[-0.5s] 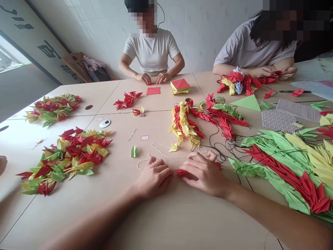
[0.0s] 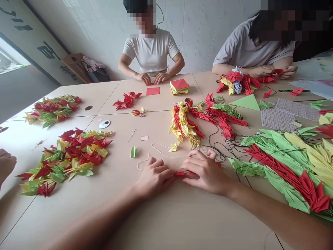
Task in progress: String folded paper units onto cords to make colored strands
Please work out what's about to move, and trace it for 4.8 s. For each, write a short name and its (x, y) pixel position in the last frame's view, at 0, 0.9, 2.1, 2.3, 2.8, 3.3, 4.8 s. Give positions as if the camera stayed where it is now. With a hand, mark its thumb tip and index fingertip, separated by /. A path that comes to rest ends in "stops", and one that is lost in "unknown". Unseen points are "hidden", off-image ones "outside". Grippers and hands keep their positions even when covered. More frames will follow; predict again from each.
red folded paper unit: (166, 180) (166, 179) (165, 179) (166, 179) (164, 178) (164, 171) hidden
left hand: (175, 174)/(175, 174) (173, 172)/(173, 176) (173, 172)/(172, 178) (174, 173)/(172, 178) (176, 176)/(177, 172) (166, 174)/(162, 169) (169, 171)/(173, 163)
right hand: (183, 173)/(184, 172) (187, 167)/(187, 173) (187, 172)/(182, 168) (185, 169)/(184, 171) (186, 172)/(185, 170) (190, 166)/(191, 169) (184, 165)/(185, 170)

